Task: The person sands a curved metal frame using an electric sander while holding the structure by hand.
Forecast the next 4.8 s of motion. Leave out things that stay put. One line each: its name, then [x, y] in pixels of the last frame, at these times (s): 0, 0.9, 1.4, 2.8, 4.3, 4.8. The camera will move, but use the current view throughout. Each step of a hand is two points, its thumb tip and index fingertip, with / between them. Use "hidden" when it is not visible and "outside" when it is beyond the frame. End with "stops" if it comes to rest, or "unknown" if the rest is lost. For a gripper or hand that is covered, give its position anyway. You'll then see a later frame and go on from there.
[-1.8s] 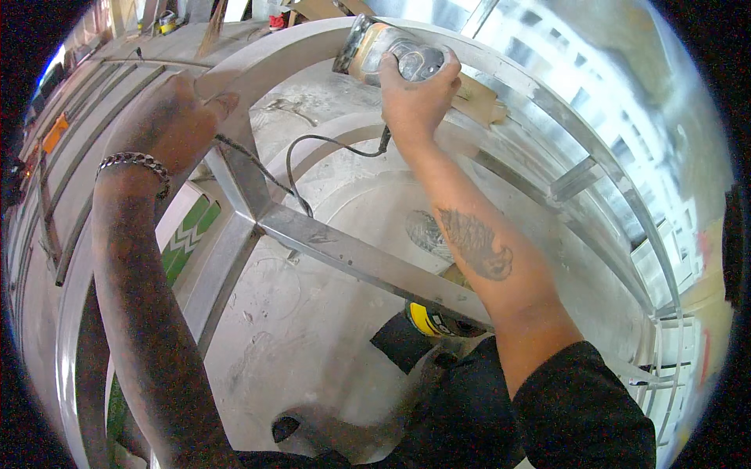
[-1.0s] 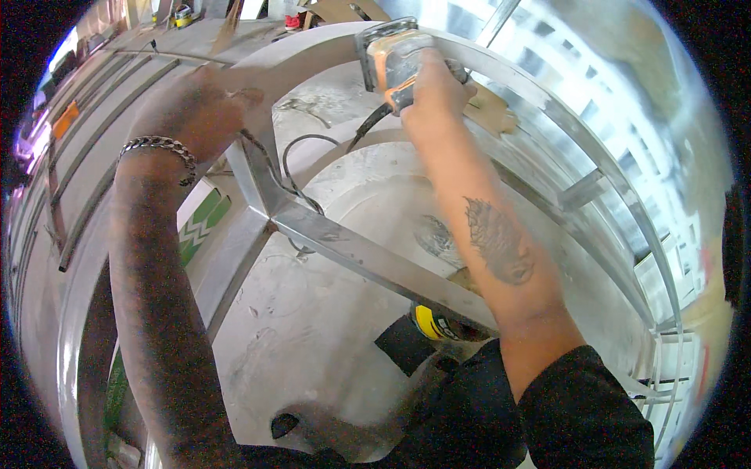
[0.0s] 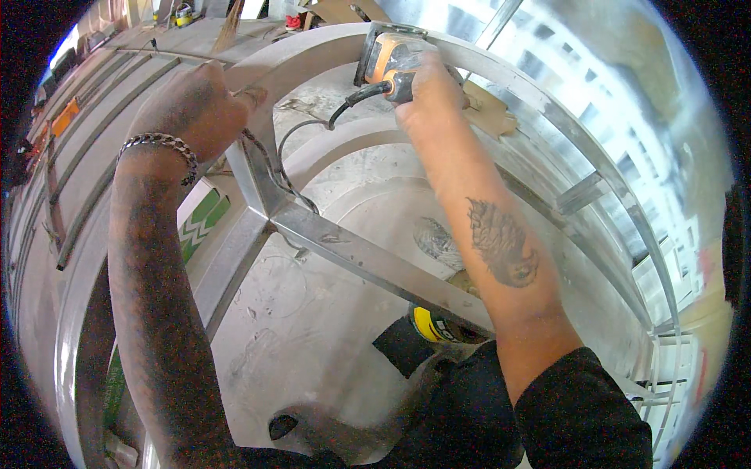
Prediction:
orange and grey corded electric sander: [401, 61] [387, 63] [418, 59] [410, 57] [435, 60] [420, 58]
right hand: [410, 46]/[421, 52] [412, 52]/[432, 84] [442, 56]/[450, 72] [439, 51]/[458, 82] [456, 58]/[473, 92] [443, 53]/[463, 88]

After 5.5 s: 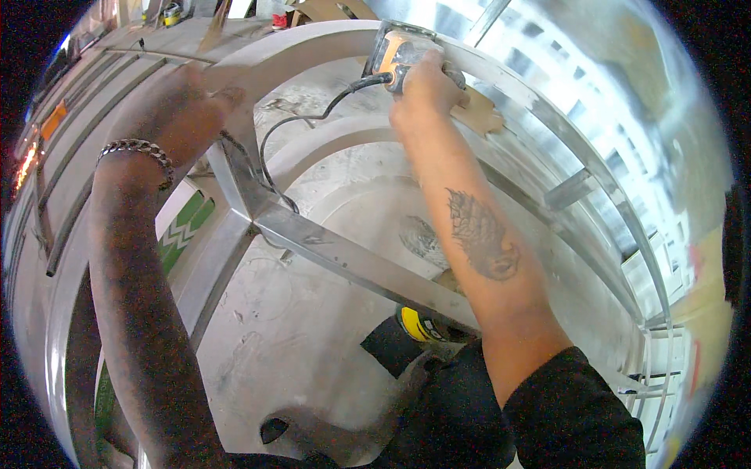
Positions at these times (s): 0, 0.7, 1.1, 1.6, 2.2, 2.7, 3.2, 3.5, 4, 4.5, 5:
orange and grey corded electric sander: [406, 56] [358, 62] [383, 59] [435, 65] [412, 56] [375, 55] [363, 59] [399, 59] [462, 72] [429, 62] [415, 60]
left hand: [227, 94]/[208, 84] [222, 97]/[211, 86] [224, 112]/[215, 81] [229, 99]/[200, 88] [225, 89]/[195, 83] [222, 90]/[192, 87] [227, 92]/[198, 85] [223, 90]/[193, 88] [222, 93]/[195, 88] [221, 87]/[190, 84] [234, 93]/[203, 87]
right hand: [430, 49]/[452, 82] [391, 54]/[420, 86] [407, 54]/[440, 88] [447, 64]/[476, 100] [431, 52]/[468, 90] [403, 47]/[435, 76] [387, 53]/[417, 78] [413, 58]/[454, 89] [468, 71]/[497, 110] [444, 59]/[470, 95] [436, 59]/[463, 95]

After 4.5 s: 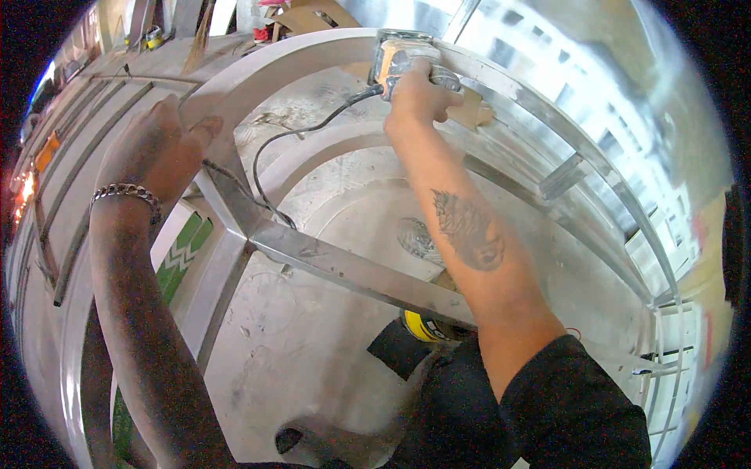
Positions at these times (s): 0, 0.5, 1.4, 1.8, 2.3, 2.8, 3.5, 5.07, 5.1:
orange and grey corded electric sander: [407, 63] [393, 63] [389, 62] [386, 63] [382, 63] [390, 62] [382, 62] [420, 61] [424, 62]
left hand: [201, 114]/[173, 114] [215, 119]/[186, 115] [220, 122]/[175, 110] [210, 119]/[179, 118] [206, 114]/[174, 112] [215, 117]/[185, 115] [210, 117]/[182, 111] [195, 124]/[168, 114] [194, 125]/[167, 115]
right hand: [421, 59]/[452, 91] [412, 60]/[445, 93] [408, 58]/[437, 88] [408, 59]/[439, 93] [397, 60]/[433, 90] [404, 56]/[441, 87] [399, 60]/[436, 90] [415, 59]/[455, 92] [420, 60]/[459, 93]

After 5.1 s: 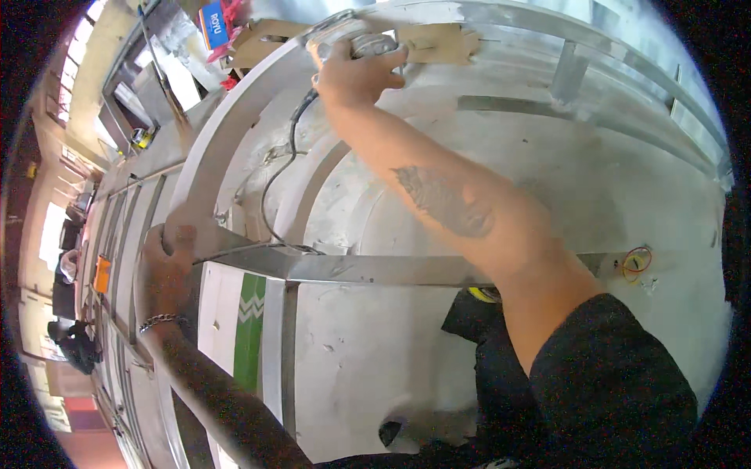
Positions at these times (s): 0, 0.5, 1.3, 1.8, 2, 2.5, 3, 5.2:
orange and grey corded electric sander: [346, 43] [309, 60] [290, 81] [335, 51] [324, 55] [324, 56] [325, 67] hidden
left hand: [188, 226]/[169, 226] [188, 224]/[170, 219] [190, 221]/[170, 226] [192, 224]/[168, 223] [193, 220]/[169, 224] [193, 222]/[176, 227] [210, 218]/[201, 219] [232, 171]/[223, 169]
right hand: [338, 45]/[402, 48] [308, 62]/[375, 57] [288, 81]/[352, 69] [332, 50]/[399, 52] [327, 56]/[391, 60] [324, 51]/[388, 59] [319, 56]/[386, 65] unknown

